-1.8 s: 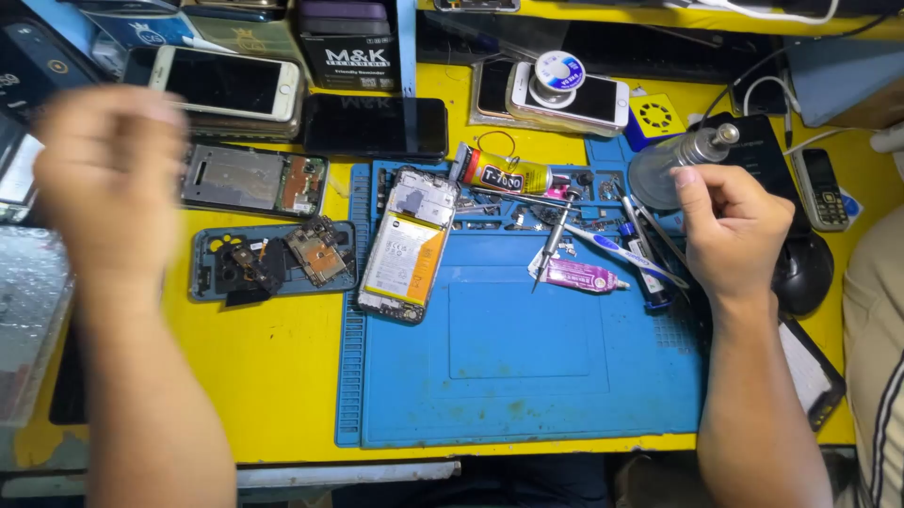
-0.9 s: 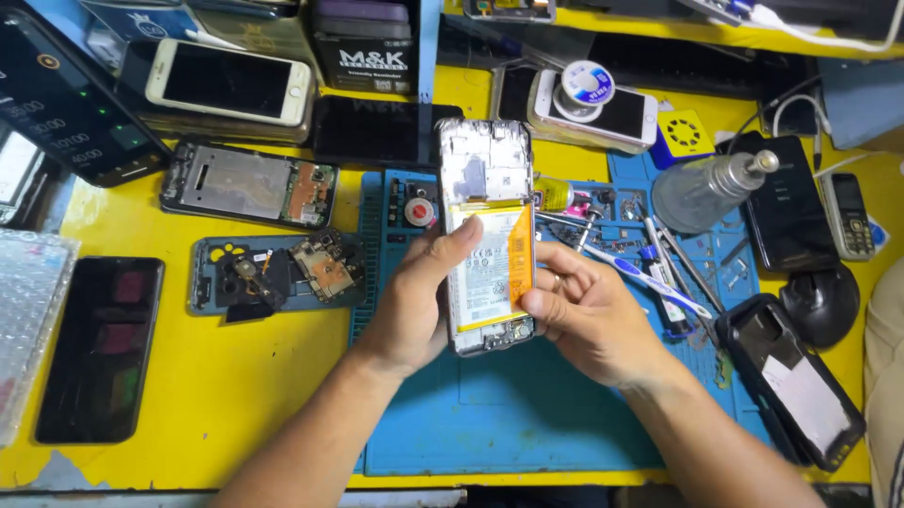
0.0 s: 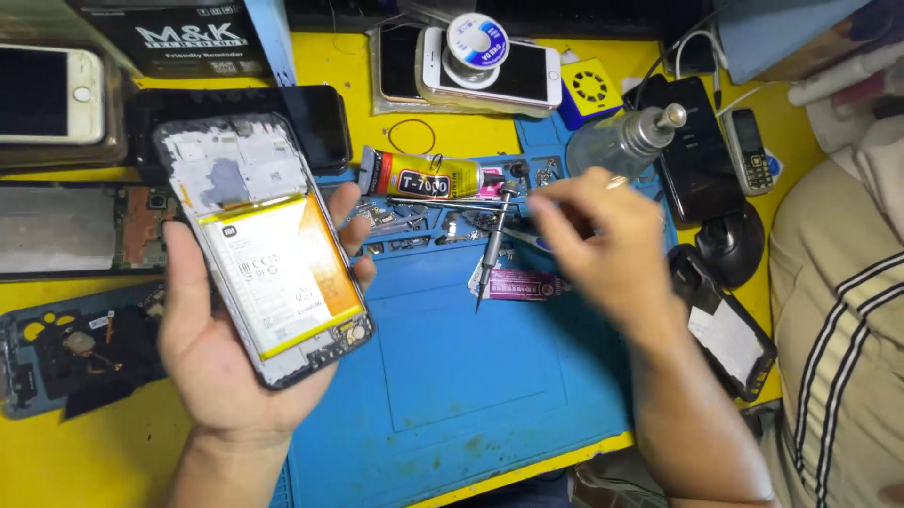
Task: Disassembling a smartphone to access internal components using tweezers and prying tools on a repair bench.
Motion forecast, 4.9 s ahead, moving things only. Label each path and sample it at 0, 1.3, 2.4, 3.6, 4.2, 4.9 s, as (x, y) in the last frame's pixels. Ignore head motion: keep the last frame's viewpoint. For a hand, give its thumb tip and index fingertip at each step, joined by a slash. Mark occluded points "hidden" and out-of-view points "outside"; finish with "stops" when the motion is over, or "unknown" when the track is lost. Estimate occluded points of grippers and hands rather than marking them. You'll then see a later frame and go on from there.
opened phone frame with battery: (264, 250) (250, 298) (226, 331) (272, 318) (263, 318) (275, 311)
metal tweezers: (441, 203) (579, 285) (430, 423) (423, 431) (586, 370) (544, 375)
left hand: (172, 229)/(289, 168) (267, 311)/(319, 223) (321, 372)/(347, 269) (315, 364)/(389, 276) (273, 353)/(366, 281) (287, 365)/(395, 287)
right hand: (534, 202)/(538, 204) (504, 305)/(511, 249) (446, 449)/(437, 432) (459, 447)/(439, 451) (513, 370)/(545, 352) (489, 384)/(500, 365)

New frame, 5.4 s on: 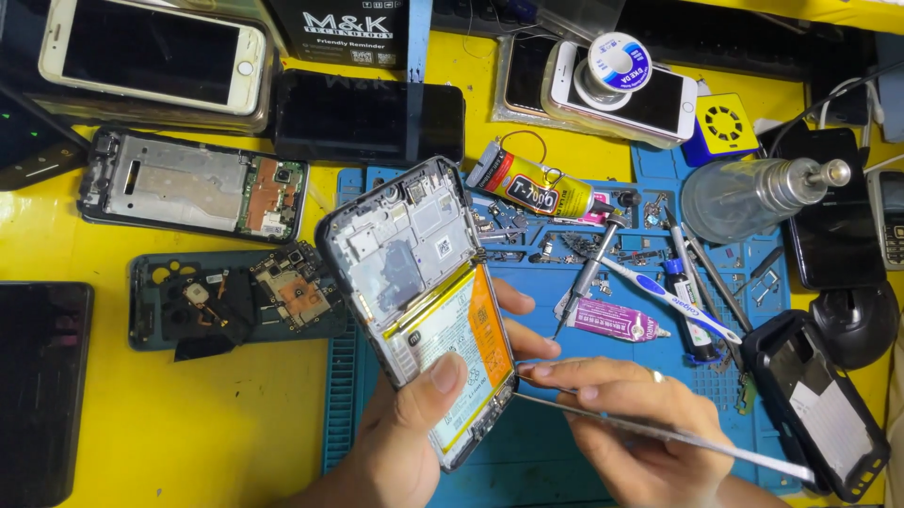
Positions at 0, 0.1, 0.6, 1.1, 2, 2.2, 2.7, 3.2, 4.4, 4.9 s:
opened phone frame with battery: (424, 310) (426, 308) (428, 302) (433, 300) (439, 300) (445, 298) (458, 301) (448, 301) (460, 303) (450, 300)
metal tweezers: (664, 436) (660, 401) (647, 366) (630, 351) (670, 408) (669, 413) (626, 359) (676, 419) (650, 443) (633, 357)
left hand: (452, 366)/(504, 304) (446, 361)/(509, 304) (415, 305)/(501, 285) (412, 300)/(504, 280) (432, 308)/(514, 288) (430, 287)/(514, 282) (444, 304)/(547, 308) (445, 316)/(524, 292) (469, 325)/(526, 301) (443, 308)/(524, 295)
right hand: (571, 415)/(584, 404) (584, 404)/(596, 383) (586, 390)/(596, 363) (583, 379)/(590, 352) (593, 413)/(604, 392) (590, 414)/(597, 392) (578, 395)/(582, 370) (591, 417)/(604, 402) (567, 417)/(561, 415) (584, 388)/(582, 367)

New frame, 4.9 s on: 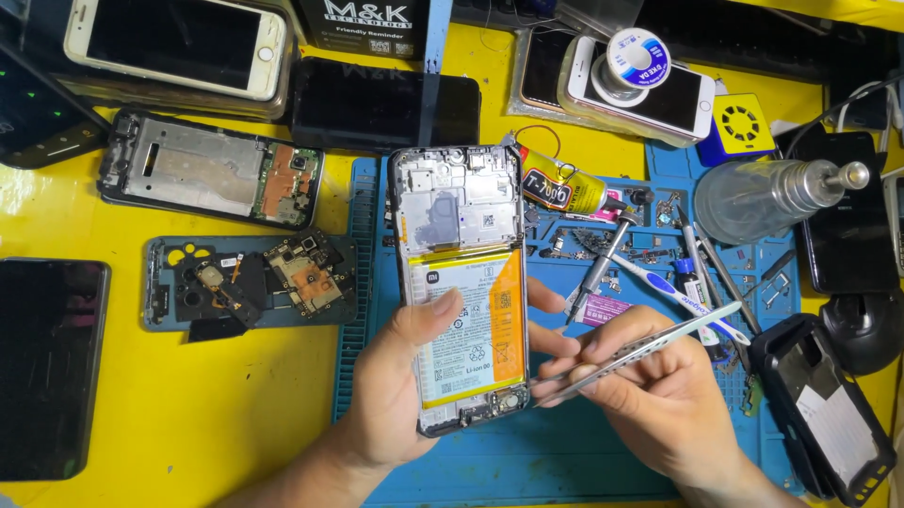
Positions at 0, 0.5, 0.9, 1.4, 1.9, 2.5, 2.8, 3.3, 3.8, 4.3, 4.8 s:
opened phone frame with battery: (460, 289) (455, 288) (449, 284) (435, 280) (425, 279) (425, 286) (425, 287) (429, 281) (437, 282) (445, 286) (445, 286)
metal tweezers: (641, 353) (628, 345) (691, 433) (573, 436) (554, 426) (541, 424) (542, 425) (555, 432) (643, 463) (701, 429) (698, 403)
left hand: (454, 297)/(535, 287) (447, 298)/(532, 291) (451, 303)/(519, 271) (436, 305)/(508, 272) (426, 294)/(499, 270) (407, 277)/(483, 262) (407, 276)/(479, 261) (430, 304)/(510, 280) (432, 308)/(529, 296) (440, 316)/(539, 305) (439, 309)/(533, 296)
right hand: (590, 383)/(589, 361) (583, 376)/(585, 355) (600, 412)/(607, 404) (588, 454)/(582, 440) (562, 455)/(556, 435) (553, 451)/(544, 436) (551, 451)/(539, 426) (567, 451)/(543, 398) (641, 475)/(599, 441) (604, 423)/(624, 409) (606, 402)/(625, 391)

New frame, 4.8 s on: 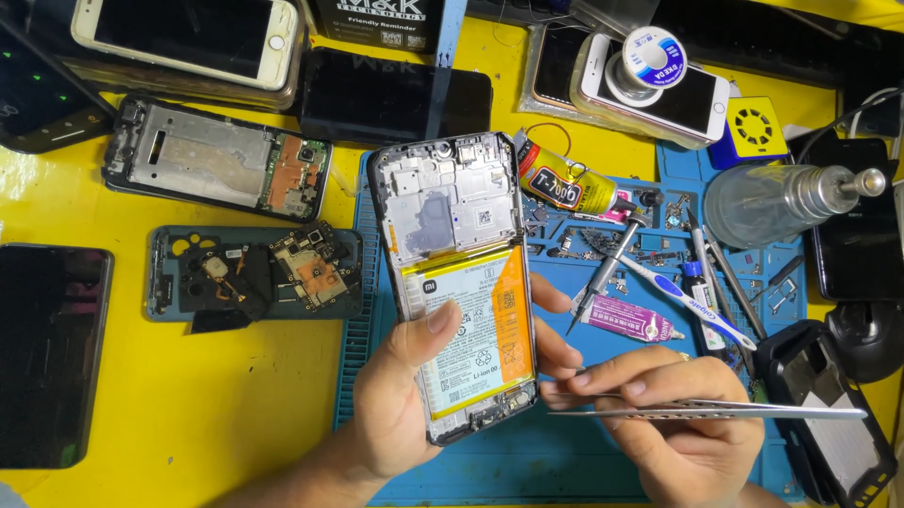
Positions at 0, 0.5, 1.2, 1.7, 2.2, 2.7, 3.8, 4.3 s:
opened phone frame with battery: (456, 286) (456, 290) (458, 262) (478, 274) (439, 278) (451, 295) (460, 297) (478, 307)
metal tweezers: (709, 412) (712, 416) (805, 203) (655, 222) stops
metal prying tool: (734, 281) (734, 281) (734, 281) (734, 281) (735, 271) (670, 368) (698, 487) (654, 469)
left hand: (450, 311)/(545, 299) (452, 330)/(553, 310) (463, 307)/(514, 254) (487, 313)/(521, 263) (435, 303)/(522, 268) (447, 324)/(539, 300) (457, 339)/(552, 313) (476, 372)/(560, 333)
right hand: (614, 408)/(635, 398) (619, 420)/(641, 402) (769, 232)/(769, 208) (728, 255)/(712, 266) (740, 287)/(738, 272) (668, 352)/(663, 342) (613, 475)/(613, 455) (586, 460)/(578, 449)

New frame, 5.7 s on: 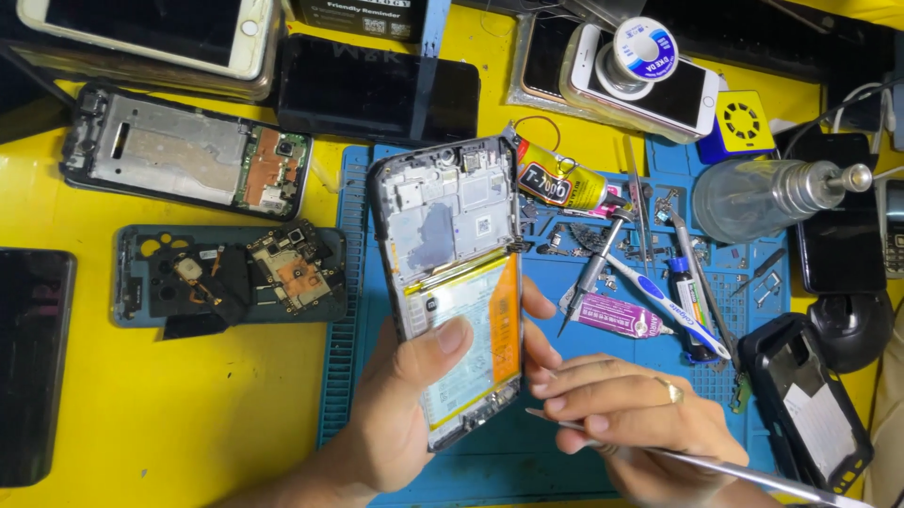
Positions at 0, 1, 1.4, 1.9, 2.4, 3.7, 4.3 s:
opened phone frame with battery: (452, 289) (448, 278) (405, 260) (396, 261) (392, 270) (382, 266) (389, 267)
metal tweezers: (640, 214) (626, 190) (773, 313) (695, 409) (650, 425) (660, 421) (661, 428)
metal prying tool: (699, 460) (657, 216) stops
left hand: (459, 328)/(538, 307) (474, 335)/(534, 280) (450, 325)/(505, 272) (452, 336)/(509, 283) (460, 344)/(517, 293) (411, 308)/(477, 276) (410, 303)/(487, 283)
right hand: (560, 443)/(589, 429) (639, 235)/(646, 239) (663, 304)/(686, 277) (682, 414)/(621, 395) (649, 444)/(597, 407) (647, 442)/(590, 400) (589, 408)/(593, 401)

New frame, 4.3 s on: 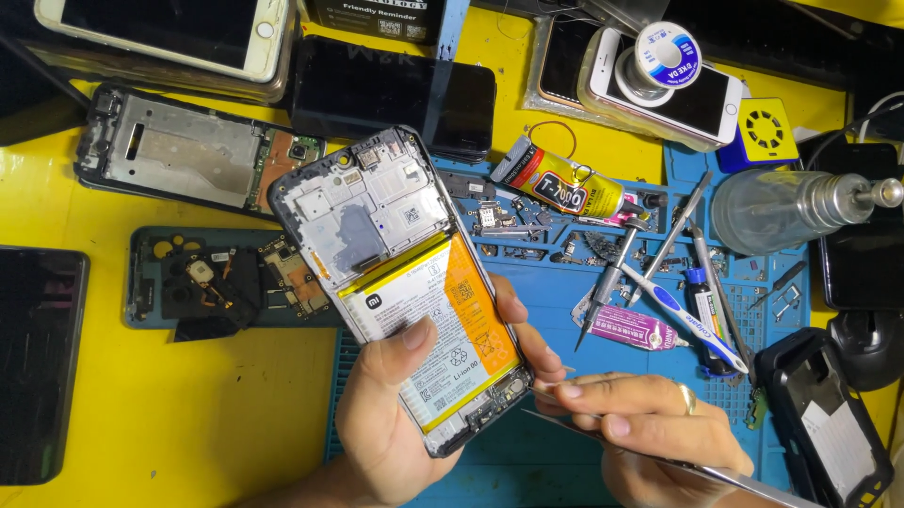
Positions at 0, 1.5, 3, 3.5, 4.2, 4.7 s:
opened phone frame with battery: (403, 289) (442, 281) (440, 285) (425, 287) stops
metal tweezers: (685, 466) (694, 440) (650, 471) (643, 469) (651, 475) (656, 466)
left hand: (425, 329)/(504, 306) (465, 311)/(514, 287) (469, 341)/(524, 305) (461, 346)/(510, 302) (434, 323)/(501, 298) (454, 332)/(512, 299)
right hand: (606, 436)/(610, 430) (631, 438)/(605, 416) (647, 493)/(596, 441) (635, 474)/(588, 438) (645, 482)/(601, 448) (657, 471)/(601, 440)

